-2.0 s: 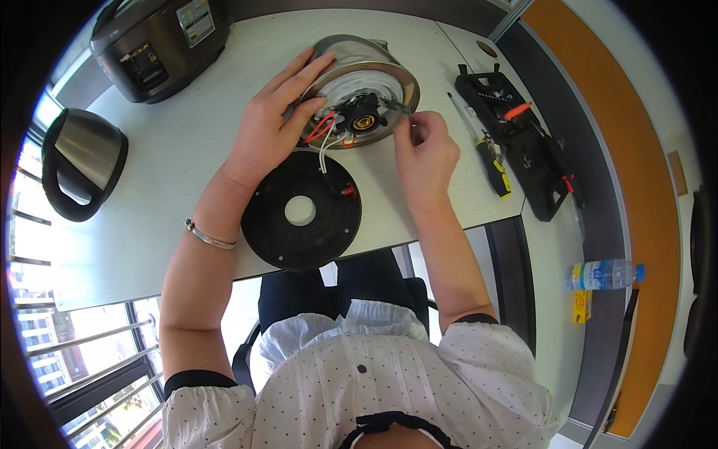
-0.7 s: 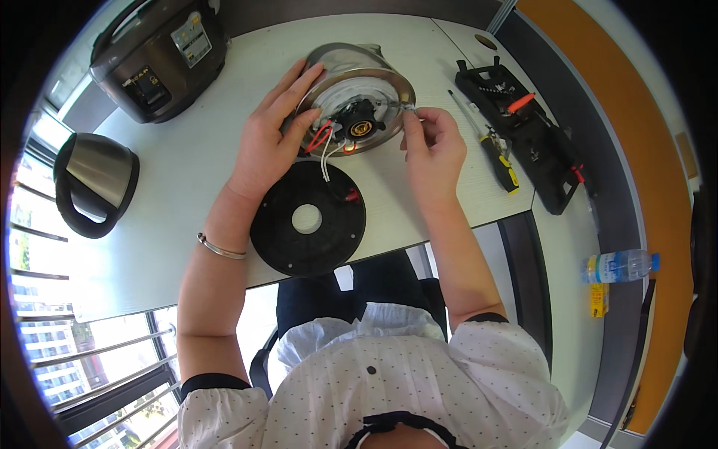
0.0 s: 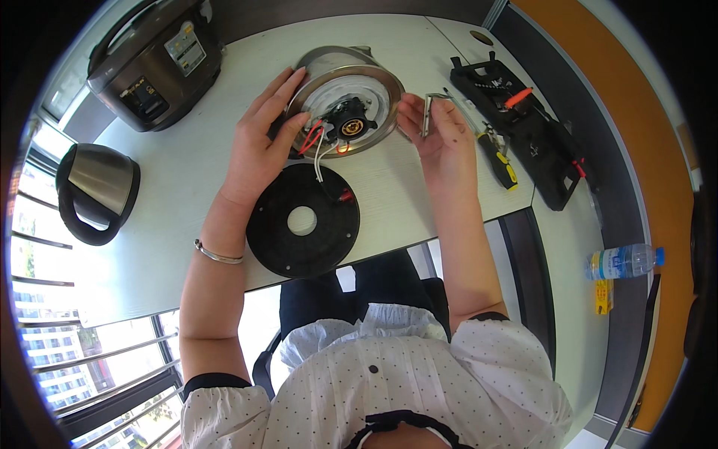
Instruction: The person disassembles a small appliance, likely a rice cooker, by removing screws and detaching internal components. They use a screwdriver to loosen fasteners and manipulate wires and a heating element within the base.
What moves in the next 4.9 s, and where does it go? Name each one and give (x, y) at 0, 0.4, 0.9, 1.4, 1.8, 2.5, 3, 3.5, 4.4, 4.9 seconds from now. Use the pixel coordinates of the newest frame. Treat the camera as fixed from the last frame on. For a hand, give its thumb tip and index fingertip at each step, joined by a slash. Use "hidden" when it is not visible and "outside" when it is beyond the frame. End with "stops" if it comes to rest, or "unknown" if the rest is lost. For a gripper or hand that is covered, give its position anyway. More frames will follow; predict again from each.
silver nail clipper: (429, 114) (429, 112) (361, 155) (349, 160) (369, 160) (396, 124) (389, 125) (380, 114) (384, 111) (385, 110)
left hand: (303, 116)/(304, 72) (302, 114)/(296, 71) (321, 128)/(328, 105) (329, 144)/(324, 138) (340, 151)/(336, 141) (315, 119)/(292, 75) (313, 117)/(292, 74) (306, 106)/(303, 68) stops
right hand: (436, 101)/(427, 101) (435, 105)/(433, 96) (367, 172)/(360, 155) (364, 189)/(352, 162) (358, 166)/(362, 139) (384, 129)/(395, 112) (378, 128)/(389, 110) (380, 127)/(382, 107) (389, 124)/(387, 102) (389, 125)/(388, 99)

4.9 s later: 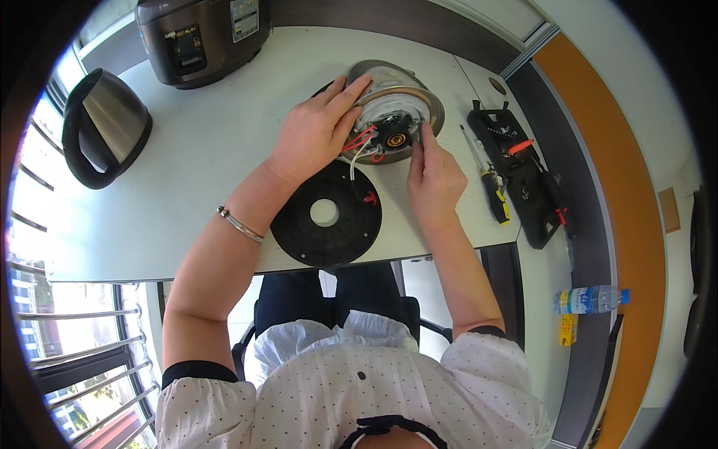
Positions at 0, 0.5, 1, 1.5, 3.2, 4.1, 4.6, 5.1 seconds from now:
silver nail clipper: (418, 132) (418, 131) (422, 136) (424, 146) (425, 148) (429, 148) (418, 135) (416, 134)

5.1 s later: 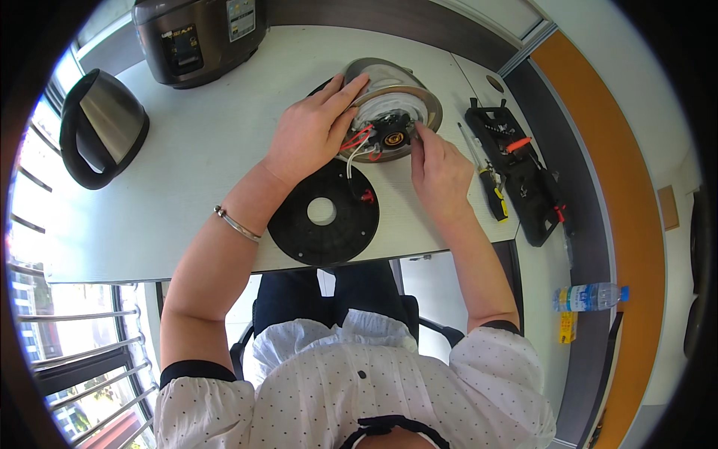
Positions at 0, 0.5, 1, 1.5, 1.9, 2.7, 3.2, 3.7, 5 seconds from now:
silver nail clipper: (413, 131) (412, 131) (414, 129) (414, 129) (476, 149) hidden hidden (459, 140) (459, 140)
right hand: (416, 142)/(419, 126) (415, 143)/(417, 124) (417, 139)/(419, 123) (416, 140)/(419, 128) (471, 157)/(474, 149) (453, 148)/(455, 144) (428, 140)/(433, 137) (410, 126)/(413, 131) (410, 132)/(415, 127)

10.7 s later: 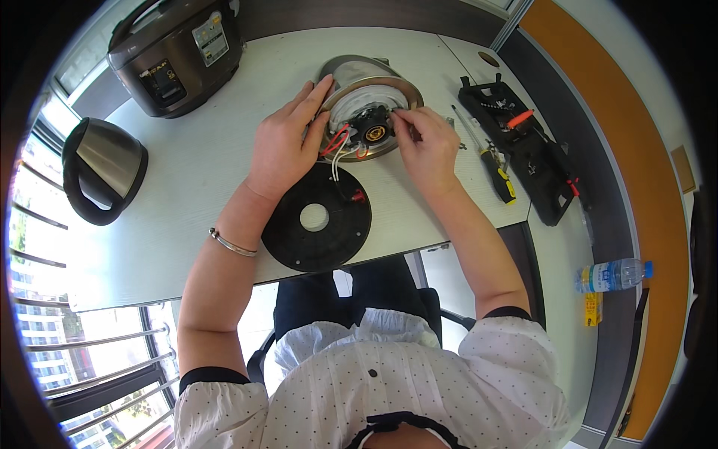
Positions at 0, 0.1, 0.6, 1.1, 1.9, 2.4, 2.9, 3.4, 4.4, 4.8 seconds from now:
left hand: (325, 115)/(331, 79) (325, 115)/(332, 79) (325, 115)/(332, 79) (323, 116)/(331, 79) (314, 118)/(314, 81) (321, 118)/(316, 81) (318, 117)/(316, 81) (312, 115)/(314, 81) (312, 116)/(312, 82) (319, 114)/(318, 80)
right hand: (396, 119)/(401, 120) (395, 119)/(400, 120) (393, 115)/(394, 118) (400, 110)/(399, 112) (421, 104)/(409, 113) (421, 105)/(409, 114) (418, 106)/(406, 116) (400, 112)/(395, 123) (379, 130)/(392, 145) (420, 114)/(422, 115)

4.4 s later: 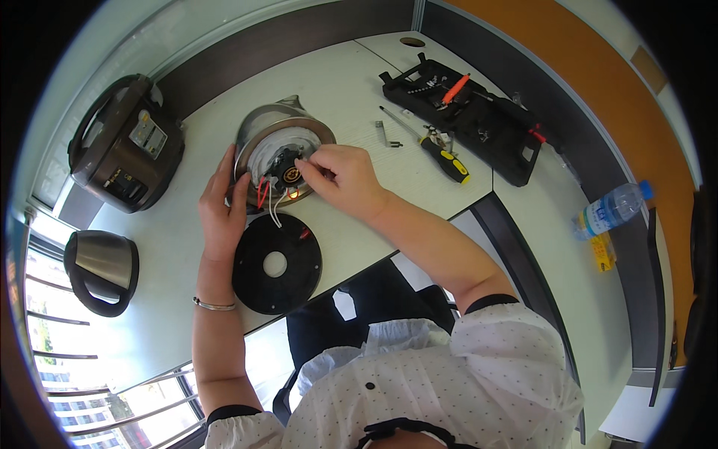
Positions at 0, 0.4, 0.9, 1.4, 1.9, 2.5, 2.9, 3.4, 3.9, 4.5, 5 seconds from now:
round black plastic base cover: (275, 264) (275, 264) (275, 264) (276, 263) (276, 263) (276, 262) (276, 262) (276, 262) (267, 258) (234, 243) (227, 248)
thin flat metal tool: (344, 164) (344, 164) (344, 164) (350, 160) (356, 161) (364, 164) (363, 166) (357, 169) (356, 173) (367, 169) (358, 170)
left hand: (244, 177)/(233, 148) (248, 173)/(236, 144) (252, 173)/(238, 145) (247, 172)/(237, 145) (247, 171)/(237, 143) (248, 170)/(237, 143) (247, 170)/(237, 141) (278, 197)/(265, 186) (300, 290)/(298, 274) (229, 290)/(229, 277) (253, 214)/(243, 198)
right hand: (300, 167)/(320, 176) (334, 135)/(338, 135) (362, 159)/(360, 150) (369, 160)/(365, 155) (377, 163)/(378, 158) (382, 170)/(386, 164) (384, 170)/(388, 168) (379, 178)/(382, 176) (376, 182)/(379, 181) (385, 179)/(388, 176) (361, 165)/(367, 142)

